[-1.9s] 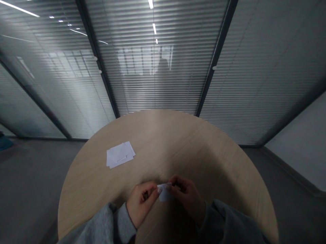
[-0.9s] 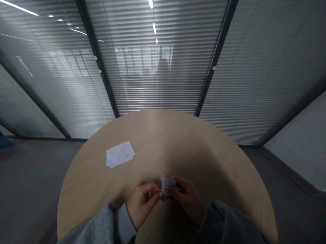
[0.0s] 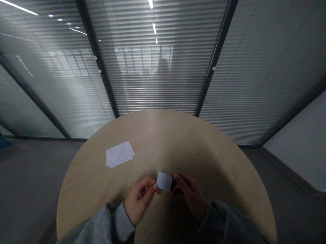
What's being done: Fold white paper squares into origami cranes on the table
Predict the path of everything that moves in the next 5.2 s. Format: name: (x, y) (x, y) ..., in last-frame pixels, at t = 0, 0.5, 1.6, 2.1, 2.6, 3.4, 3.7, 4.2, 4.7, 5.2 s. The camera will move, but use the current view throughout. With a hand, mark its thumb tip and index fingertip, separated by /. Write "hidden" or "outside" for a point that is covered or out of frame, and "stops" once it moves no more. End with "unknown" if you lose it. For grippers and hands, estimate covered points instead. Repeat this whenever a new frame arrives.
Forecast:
folded white origami paper: (164, 181) (165, 185) (170, 196) (170, 198) (165, 196) (160, 196) (161, 194) stops
left hand: (158, 183)/(160, 192) (158, 183)/(159, 191) (160, 190)/(167, 188) (166, 210)/(170, 188) (164, 202)/(168, 191) (156, 189)/(163, 189) (157, 191)/(162, 185) (161, 192)/(165, 184) (160, 189)/(164, 183) (163, 194)/(167, 186)
right hand: (173, 175)/(168, 184) (164, 188)/(165, 189) (162, 194)/(165, 193) (167, 195)/(164, 193) (163, 197)/(163, 197) (160, 199)/(157, 197) (160, 198)/(154, 198) (161, 196)/(154, 195) stops

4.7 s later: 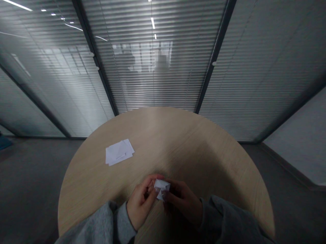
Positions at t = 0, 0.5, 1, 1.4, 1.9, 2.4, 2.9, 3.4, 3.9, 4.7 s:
left hand: (159, 186)/(164, 179) (162, 190)/(166, 182) (160, 188)/(166, 181) (161, 193)/(167, 179) (159, 189)/(165, 179) (161, 188)/(164, 182) (160, 189)/(164, 181) (160, 191)/(168, 177) (160, 191)/(168, 177) (163, 188)/(168, 178)

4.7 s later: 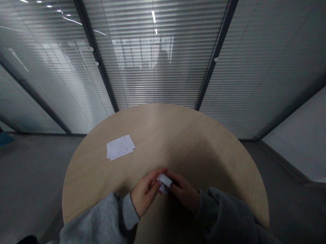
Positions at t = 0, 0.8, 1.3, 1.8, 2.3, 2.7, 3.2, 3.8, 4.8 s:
folded white origami paper: (165, 183) (162, 178) stops
left hand: (163, 180)/(168, 171) (162, 176)/(160, 165) (164, 178)/(160, 165) (165, 181)/(162, 167) (164, 179)/(163, 166) (163, 178)/(163, 168) (162, 179)/(163, 168) stops
right hand: (162, 183)/(155, 181) (161, 180)/(156, 181) (161, 182)/(157, 180) (162, 183)/(157, 181) (160, 182)/(159, 187) stops

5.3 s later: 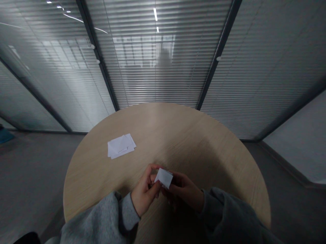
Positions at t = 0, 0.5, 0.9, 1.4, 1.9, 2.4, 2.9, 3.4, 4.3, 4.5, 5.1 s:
folded white origami paper: (164, 178) (162, 175) (165, 177) (167, 183) (169, 186) (169, 185) (167, 182) (166, 188) (168, 190) stops
left hand: (164, 178)/(162, 171) (163, 176)/(160, 172) (164, 177)/(162, 181) (164, 178)/(158, 187) (164, 181)/(158, 190) (165, 182)/(158, 191) (165, 180)/(158, 188) (168, 182)/(161, 189) (169, 182)/(169, 185) (169, 182)/(169, 188) (168, 182)/(167, 192)
right hand: (165, 185)/(159, 185) (163, 192)/(160, 184) (161, 186)/(160, 185) (163, 184)/(164, 186) (164, 187)/(162, 186) (165, 187)/(163, 188) (164, 183)/(162, 188) (166, 186)/(162, 181) (166, 178)/(166, 179) (167, 178)/(166, 180) (166, 177)/(169, 184)

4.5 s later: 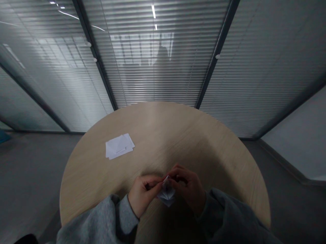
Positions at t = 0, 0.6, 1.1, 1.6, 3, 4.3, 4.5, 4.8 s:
folded white origami paper: (167, 192) (168, 193) (168, 193) (166, 184) (165, 164) stops
left hand: (169, 183)/(169, 189) (167, 183)/(166, 193) (168, 184)/(168, 192) (167, 177)/(167, 181) (163, 162)/(162, 151) (164, 162)/(157, 165) (163, 161)/(159, 164) (164, 162)/(161, 164)
right hand: (166, 179)/(165, 181) (166, 178)/(169, 185) (168, 176)/(168, 184) (166, 173)/(166, 178) (170, 159)/(167, 160) (169, 158)/(168, 163) (169, 156)/(169, 164) (170, 154)/(171, 163)

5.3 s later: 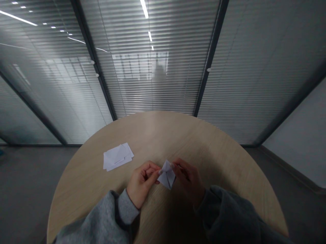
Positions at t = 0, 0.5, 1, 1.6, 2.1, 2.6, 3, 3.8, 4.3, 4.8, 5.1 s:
folded white origami paper: (167, 175) (167, 175) (168, 175) (169, 177) (169, 178) (170, 180) (165, 172) (159, 170) (161, 169) (163, 171) (164, 172)
left hand: (165, 170)/(161, 175) (165, 171)/(163, 174) (162, 173)/(160, 166) (167, 175)/(163, 181) (167, 174)/(164, 181) (166, 175)/(164, 183) (163, 168)/(161, 175) (167, 173)/(165, 174) (164, 173)/(165, 176) (165, 176)/(166, 181) (166, 177)/(171, 181)
right hand: (171, 164)/(172, 174) (165, 168)/(168, 173) (165, 169)/(167, 173) (165, 168)/(168, 173) (165, 168)/(168, 173) (166, 167)/(169, 173) (173, 163)/(166, 160) (169, 171)/(165, 171) (167, 172)/(166, 174) (169, 171)/(169, 174) (170, 170)/(171, 173)

